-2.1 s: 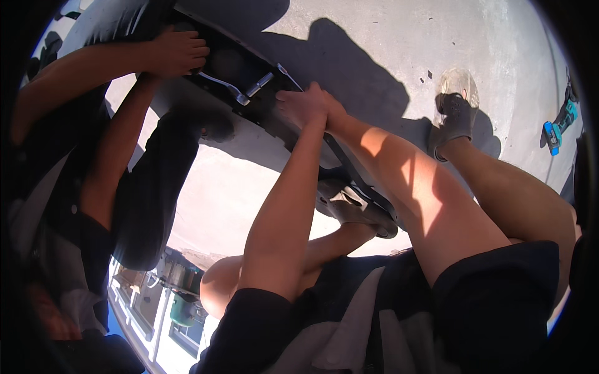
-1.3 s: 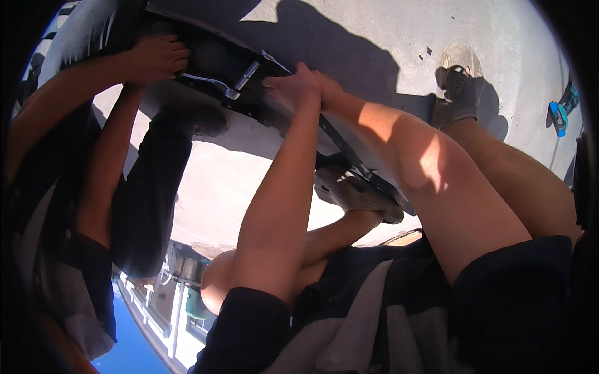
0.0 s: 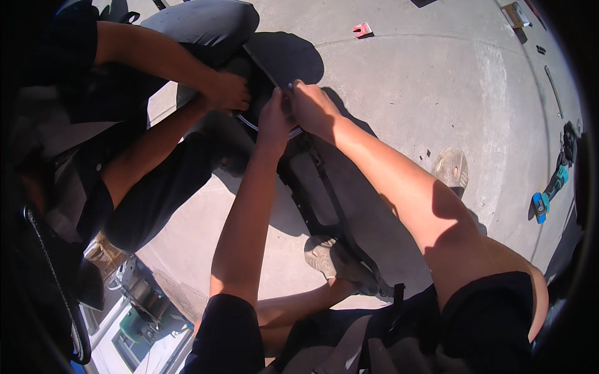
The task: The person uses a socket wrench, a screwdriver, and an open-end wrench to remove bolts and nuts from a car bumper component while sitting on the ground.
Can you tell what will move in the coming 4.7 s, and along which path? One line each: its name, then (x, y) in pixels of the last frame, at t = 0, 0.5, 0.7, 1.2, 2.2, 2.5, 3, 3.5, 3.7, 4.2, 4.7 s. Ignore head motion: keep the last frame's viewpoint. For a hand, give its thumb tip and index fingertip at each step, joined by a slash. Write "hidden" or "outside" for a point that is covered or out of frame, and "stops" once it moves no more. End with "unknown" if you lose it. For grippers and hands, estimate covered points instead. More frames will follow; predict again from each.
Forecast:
silver open-end wrench: (290, 88) (299, 100) stops
left hand: (279, 91)/(296, 94) (304, 129)/(300, 124) (327, 186)/(325, 182) (315, 238)/(319, 232) (299, 231)/(299, 217) (302, 228)/(302, 213) stops
right hand: (296, 100)/(297, 98) (315, 108)/(314, 108) (394, 141)/(400, 138) (448, 168)/(452, 170) (478, 200)/(475, 207) (481, 216)/(475, 221) (479, 209)/(475, 214) stops

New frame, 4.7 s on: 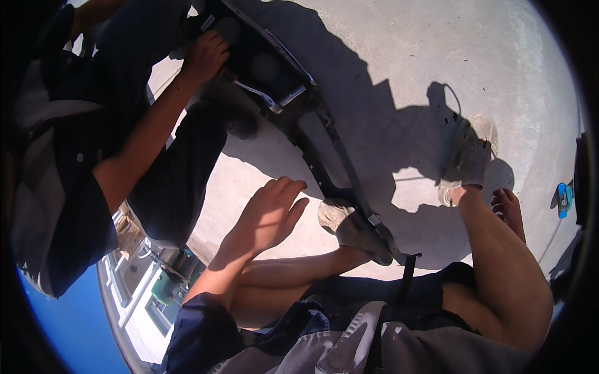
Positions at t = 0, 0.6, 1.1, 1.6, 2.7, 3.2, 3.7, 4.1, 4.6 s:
left hand: (302, 201)/(302, 186) (303, 201)/(303, 187) (303, 206)/(304, 192) (305, 207)/(305, 192) (306, 211)/(304, 202) (301, 211)/(301, 201) (314, 205)/(315, 197) unknown
right hand: (499, 190)/(495, 194) (500, 191)/(496, 195) (502, 185)/(498, 190) (503, 185)/(498, 189) (506, 177)/(501, 181) (507, 156)/(499, 159) (558, 111)/(514, 77) (506, 37)/(442, 22) (460, 78)/(455, 27)

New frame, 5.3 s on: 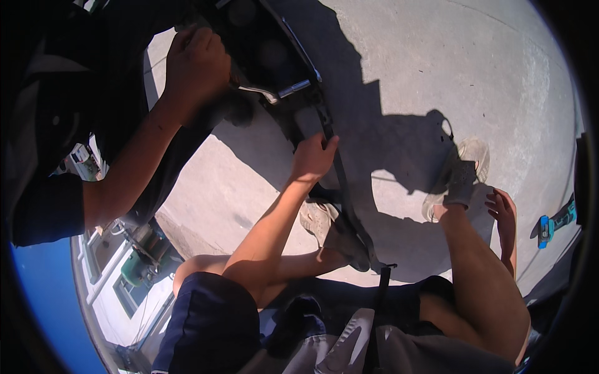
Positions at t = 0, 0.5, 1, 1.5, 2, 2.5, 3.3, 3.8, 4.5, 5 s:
left hand: (339, 139)/(327, 147) (348, 138)/(337, 143) (342, 139)/(335, 143) (342, 138)/(335, 142) (343, 138)/(337, 144) (342, 138)/(336, 144) (341, 138)/(337, 143) (342, 139)/(337, 143) (342, 139)/(330, 139) (342, 141)/(336, 136)
right hand: (499, 194)/(494, 189) (498, 172)/(496, 176) (313, 58)/(325, 72) (310, 61)/(319, 62) (312, 59)/(315, 59) (307, 56)/(312, 60) (308, 57)/(309, 61) (308, 57)/(310, 56) stops

